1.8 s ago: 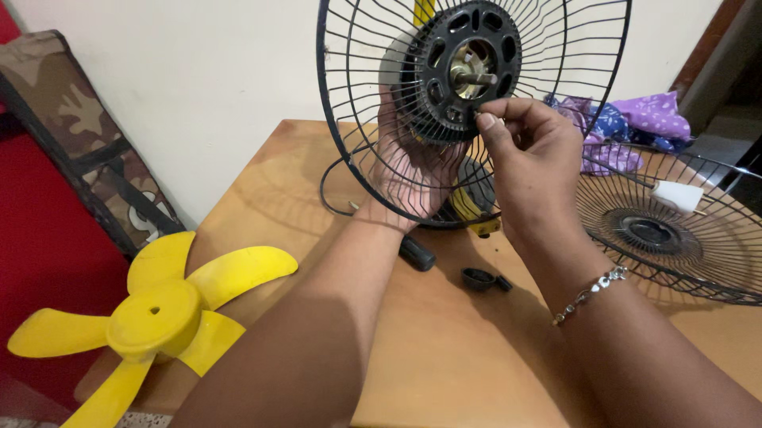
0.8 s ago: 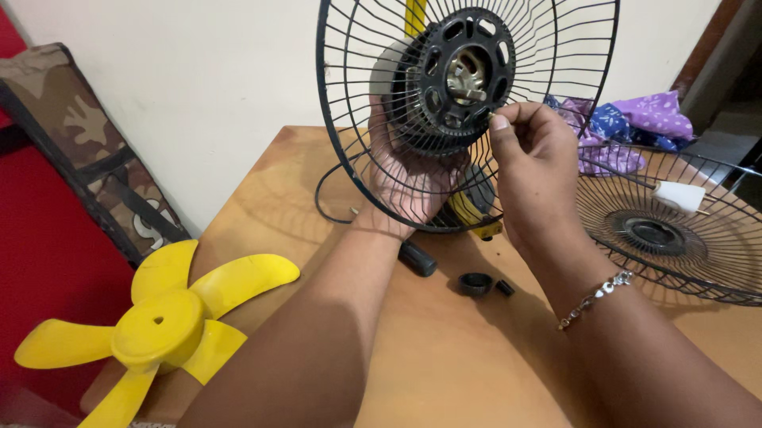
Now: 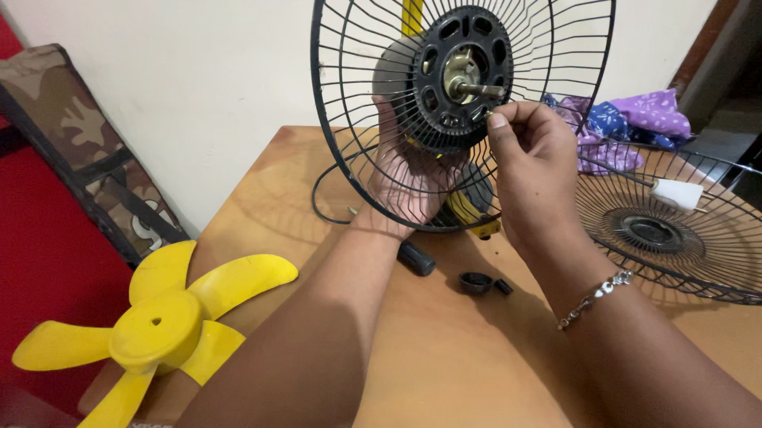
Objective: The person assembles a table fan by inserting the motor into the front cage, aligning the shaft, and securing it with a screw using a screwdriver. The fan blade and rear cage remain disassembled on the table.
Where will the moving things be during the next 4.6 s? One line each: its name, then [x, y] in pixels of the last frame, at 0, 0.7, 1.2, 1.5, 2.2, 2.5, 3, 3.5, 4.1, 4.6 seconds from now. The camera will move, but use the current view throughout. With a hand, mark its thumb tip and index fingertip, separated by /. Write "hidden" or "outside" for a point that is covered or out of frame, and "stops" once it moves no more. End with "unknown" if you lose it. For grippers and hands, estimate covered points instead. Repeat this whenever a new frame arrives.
yellow and black fan motor on its stand: [427, 100] [430, 89] [429, 91] [426, 86] [413, 85] [417, 89] [413, 89] stops
black-handled screwdriver: [404, 250] [404, 250] [404, 250] [404, 250] [404, 250] [404, 250] [392, 252] [417, 269] [586, 282] [574, 285]
small metal screw: [488, 113] [486, 114] [485, 108] [499, 15] hidden hidden hidden hidden hidden hidden
left hand: [380, 97]/[440, 94] [385, 84]/[445, 85] [384, 85]/[440, 83] [380, 83]/[448, 80] [366, 78]/[430, 72] [370, 81]/[426, 73] [364, 82]/[420, 75] [361, 81]/[413, 72] [356, 83]/[414, 77] [357, 86]/[413, 80]
right hand: [490, 116]/[491, 117] [488, 117]/[489, 118] [491, 108]/[492, 113] [505, 20]/[502, 21] [575, 88]/[565, 82] [444, 273]/[444, 270] [403, 291]/[399, 293] [467, 334]/[446, 309] [633, 317]/[648, 306] [627, 338]/[638, 318]

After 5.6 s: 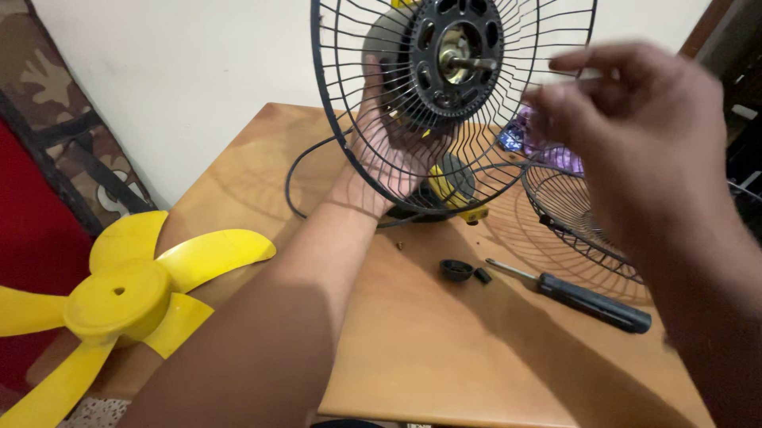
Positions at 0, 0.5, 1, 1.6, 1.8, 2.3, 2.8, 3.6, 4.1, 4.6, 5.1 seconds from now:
right hand: [548, 91]/[550, 76] [480, 6]/[485, 11] [472, 6]/[472, 13] [471, 8]/[482, 22] [470, 9]/[477, 23] [473, 12]/[479, 24] [472, 11]/[476, 23] stops

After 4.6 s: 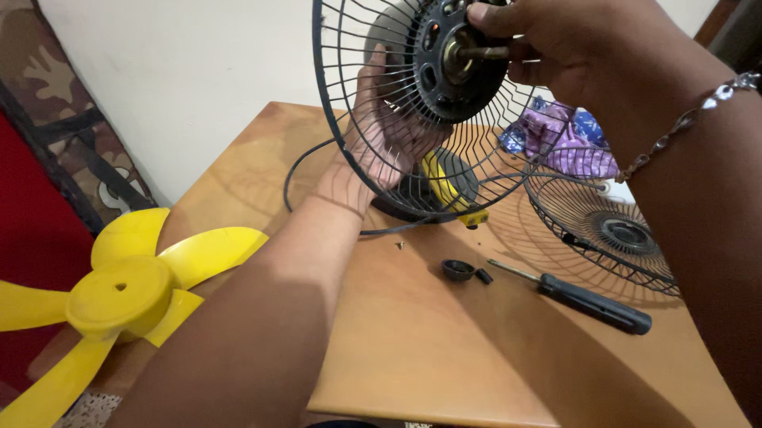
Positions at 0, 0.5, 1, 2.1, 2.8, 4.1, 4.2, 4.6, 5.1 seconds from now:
black-handled screwdriver: [569, 295] [569, 295] [569, 295] [569, 295] [569, 295] [574, 290] [569, 297] [650, 223] [586, 41]
right hand: [476, 10]/[485, 18] [477, 12]/[482, 22] [484, 17]/[495, 11] [478, 17]/[494, 8] [478, 23]/[492, 13] [580, 330]/[590, 306] [582, 328]/[600, 306] [682, 261]/[666, 227] [611, 51]/[589, 33]

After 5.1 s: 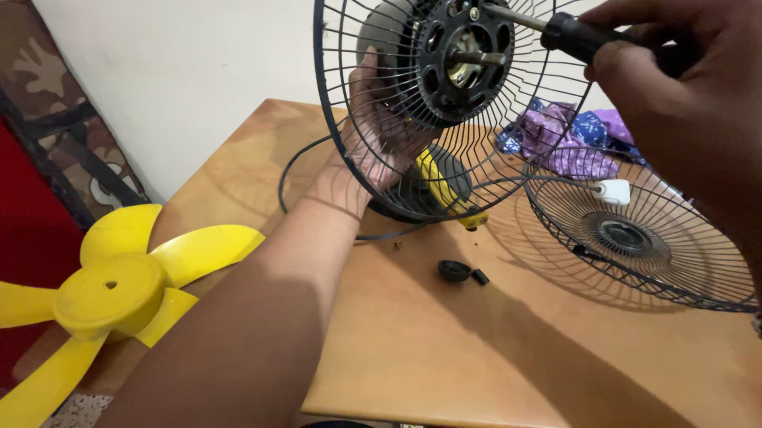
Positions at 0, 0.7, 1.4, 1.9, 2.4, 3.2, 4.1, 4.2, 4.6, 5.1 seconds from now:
black-handled screwdriver: [586, 40] [570, 41] [567, 26] [561, 32] [560, 30] [558, 28] [560, 27] stops
right hand: [610, 50]/[588, 32] [595, 58]/[579, 37] [587, 47]/[569, 18] [582, 51]/[570, 22] [579, 49]/[569, 17] [574, 48]/[566, 13] [578, 44]/[569, 8] [577, 44]/[567, 10] [579, 44]/[564, 12] [583, 42]/[567, 11]

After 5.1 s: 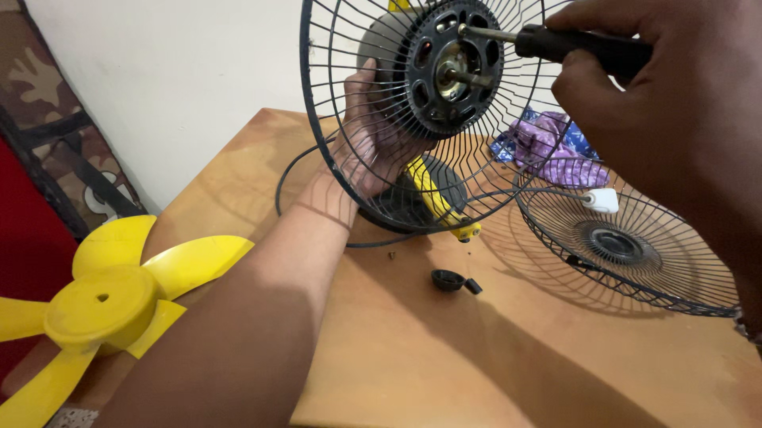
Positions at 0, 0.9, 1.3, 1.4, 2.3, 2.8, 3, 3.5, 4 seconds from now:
black-handled screwdriver: [556, 45] [562, 45] [560, 36] [569, 31] [558, 17] [565, 20] [565, 20] [567, 24] [549, 33]
right hand: [576, 61]/[559, 30] [583, 26]/[566, 36] [571, 26]/[566, 27] [566, 48]/[579, 20] [567, 23]/[592, 14] [560, 44]/[579, 8] [562, 47]/[577, 12] [559, 47]/[574, 13] [559, 34]/[579, 18]

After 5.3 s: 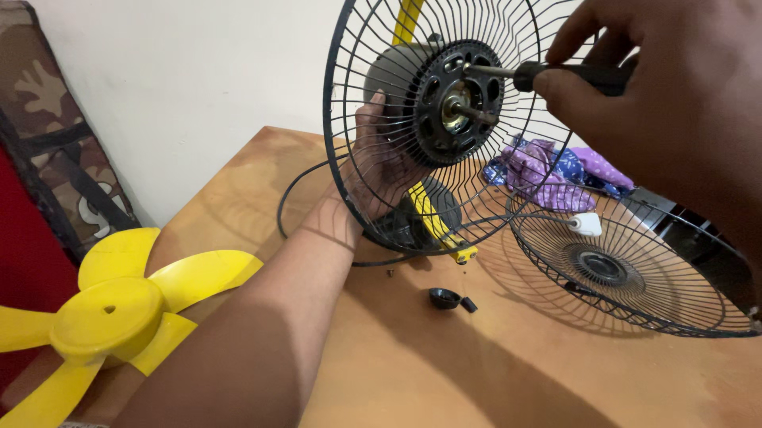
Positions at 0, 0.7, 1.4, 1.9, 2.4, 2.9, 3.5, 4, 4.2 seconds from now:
black-handled screwdriver: [549, 77] [550, 67] [568, 60] [558, 70] [567, 59] [567, 60] [561, 71] [569, 71] [571, 69]
right hand: [544, 85]/[564, 62] [549, 80]/[571, 57] [583, 65]/[592, 49] [582, 71]/[593, 57] [574, 81]/[575, 56] [576, 79]/[579, 48] [560, 72]/[582, 53] [565, 83]/[599, 43] [579, 74]/[594, 54]

